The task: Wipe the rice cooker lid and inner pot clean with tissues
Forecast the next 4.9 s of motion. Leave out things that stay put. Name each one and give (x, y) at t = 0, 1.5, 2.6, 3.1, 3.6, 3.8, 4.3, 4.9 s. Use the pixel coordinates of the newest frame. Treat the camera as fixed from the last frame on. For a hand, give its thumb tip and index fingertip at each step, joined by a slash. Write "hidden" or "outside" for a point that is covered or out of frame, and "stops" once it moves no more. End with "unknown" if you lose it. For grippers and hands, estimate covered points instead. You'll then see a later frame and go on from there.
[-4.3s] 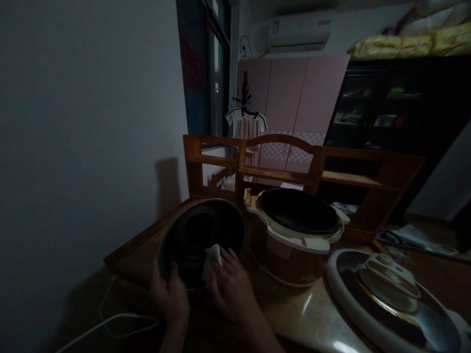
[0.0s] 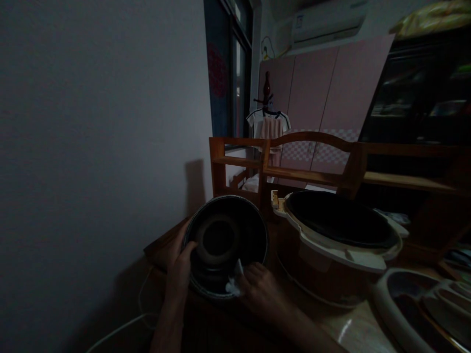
black inner pot: (224, 245) (229, 247) (235, 251) (238, 249) (233, 253) (234, 254) (233, 254) (227, 253)
white tissue: (235, 279) (221, 291) (263, 237) (249, 262) (229, 224) (223, 228) (212, 251) (231, 221)
left hand: (196, 237)/(194, 219) (200, 243)/(199, 223) (209, 244)/(210, 220) (214, 241)/(216, 215) (206, 244)/(205, 221) (207, 246)/(208, 222) (206, 242)/(207, 221) (201, 245)/(200, 222)
right hand: (240, 291)/(238, 284) (223, 317)/(218, 288) (271, 261)/(257, 237) (271, 302)/(246, 258) (223, 253)/(224, 234) (212, 255)/(211, 228) (215, 274)/(207, 261) (236, 241)/(229, 224)

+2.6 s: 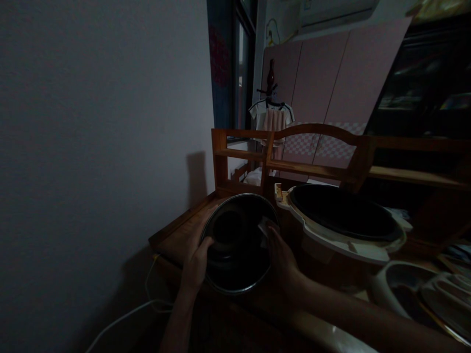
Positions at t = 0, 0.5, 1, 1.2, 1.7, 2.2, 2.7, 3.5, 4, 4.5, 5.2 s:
white tissue: (266, 229) (252, 252) (232, 217) (226, 220) (215, 242) (234, 214) (225, 220) (209, 232) (235, 215) (220, 221) (222, 218)
left hand: (213, 235)/(214, 211) (218, 232)/(220, 207) (210, 235)/(208, 213) (212, 237)/(212, 213) (210, 233)/(211, 212) (205, 236)/(204, 214) (203, 236)/(201, 212) (203, 237)/(201, 218) (205, 231)/(202, 210) (210, 236)/(210, 211) (205, 231)/(205, 209)
right hand: (273, 253)/(260, 229) (273, 291)/(249, 249) (226, 244)/(226, 225) (215, 245)/(214, 219) (219, 264)/(210, 251) (238, 232)/(231, 216) unknown

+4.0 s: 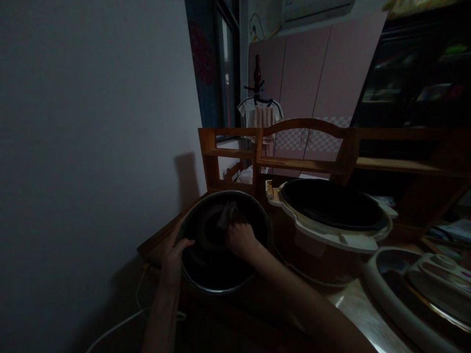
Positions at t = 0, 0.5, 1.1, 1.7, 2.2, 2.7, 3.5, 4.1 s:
black inner pot: (224, 241) (230, 245) (228, 243) (226, 237) (231, 240) (221, 238) (226, 243) (232, 245)
white tissue: (227, 216) (212, 222) (214, 219) (217, 219) (219, 218) (218, 236) (233, 225) (218, 244)
left hand: (195, 235)/(191, 214) (201, 240)/(200, 214) (195, 235)/(195, 212) (198, 233)/(195, 209) (202, 237)/(200, 211) (193, 233)/(189, 210) (195, 240)/(193, 216) (204, 237)/(204, 213)
right hand: (229, 235)/(231, 237) (217, 239)/(216, 234) (219, 234)/(213, 215) unknown

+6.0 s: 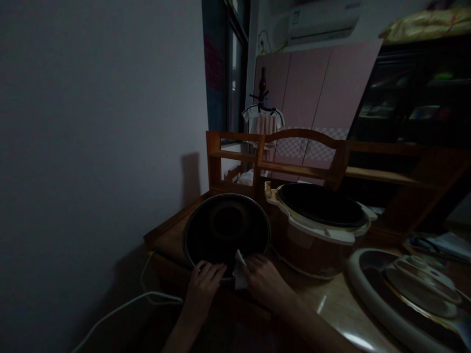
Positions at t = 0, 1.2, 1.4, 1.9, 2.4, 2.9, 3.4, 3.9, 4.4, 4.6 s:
black inner pot: (227, 236) (226, 235) (227, 237) (231, 235) (230, 233) (234, 237) (231, 234) (231, 233) (235, 231) (236, 232)
white tissue: (240, 271) (249, 271) (248, 276) (249, 275) (231, 278) (256, 271) (247, 256) (244, 256) (259, 254) (260, 252)
left hand: (217, 278)/(230, 267) (199, 266)/(210, 267) (200, 273)/(210, 267) (213, 263)/(219, 262) (226, 266)/(224, 281) (226, 268)/(225, 282) (222, 258)/(221, 271) (220, 255)/(220, 269) (218, 250)/(218, 261) (218, 253)/(218, 264)
right hand: (246, 277)/(240, 268) (254, 275)/(250, 269) (252, 278)/(248, 272) (254, 280)/(249, 272) (230, 302)/(231, 286) (251, 295)/(257, 273) (241, 274)/(249, 271) (239, 276)/(245, 269) (260, 272)/(262, 258) (262, 270)/(262, 257)

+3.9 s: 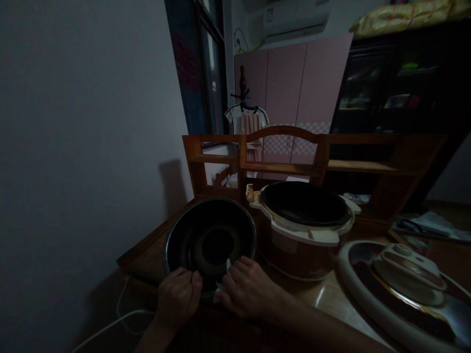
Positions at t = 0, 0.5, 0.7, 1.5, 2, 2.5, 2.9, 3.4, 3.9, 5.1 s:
black inner pot: (210, 246) (215, 244) (216, 244) (220, 244) (219, 243) (213, 250) (212, 257) (217, 251) (214, 247) (213, 245)
white tissue: (226, 272) (241, 267) (242, 265) (240, 268) (239, 271) (233, 284) (249, 251) (246, 253) (232, 268) (255, 258)
left hand: (198, 274)/(200, 289) (197, 268)/(198, 281) (196, 272)/(198, 284) (220, 285)/(228, 278) (217, 288)/(227, 279) (207, 299)/(222, 287) (207, 307)/(219, 299) (216, 298)/(223, 290) (219, 292)/(222, 286) (211, 282)/(200, 282)
right hand: (219, 297)/(228, 286) (242, 289)/(246, 271) (245, 286)/(245, 270) (245, 289)/(243, 276) (243, 292)/(242, 280) (232, 312)/(237, 292) (246, 283)/(252, 260) (243, 275)/(252, 263) (232, 289)/(237, 289) (255, 288)/(251, 259)

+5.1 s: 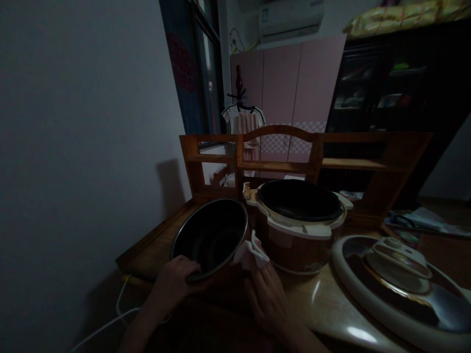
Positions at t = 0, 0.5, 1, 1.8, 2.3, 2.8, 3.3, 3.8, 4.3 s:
black inner pot: (210, 242) (209, 245) (208, 251) (194, 251) (203, 245) (211, 255) (217, 250) (216, 246) (218, 246)
white tissue: (251, 253) (226, 249) (222, 277) (201, 286) (204, 281) (223, 282) (220, 280) (219, 266) (226, 256)
left hand: (209, 277)/(198, 278) (208, 284)/(207, 281) (201, 299)/(215, 291) (171, 299)/(191, 286) (182, 284)/(194, 276) (193, 300)/(199, 290) (196, 293)/(199, 291) (200, 289)/(199, 296) (201, 290)/(199, 297)
right hand: (251, 282)/(247, 254) (220, 257)/(232, 261) (223, 293)/(228, 295) (207, 308)/(199, 298) (208, 301)/(200, 288) (223, 313)/(219, 283) (218, 305)/(216, 284) (216, 284)/(221, 253) (229, 251)/(225, 246)

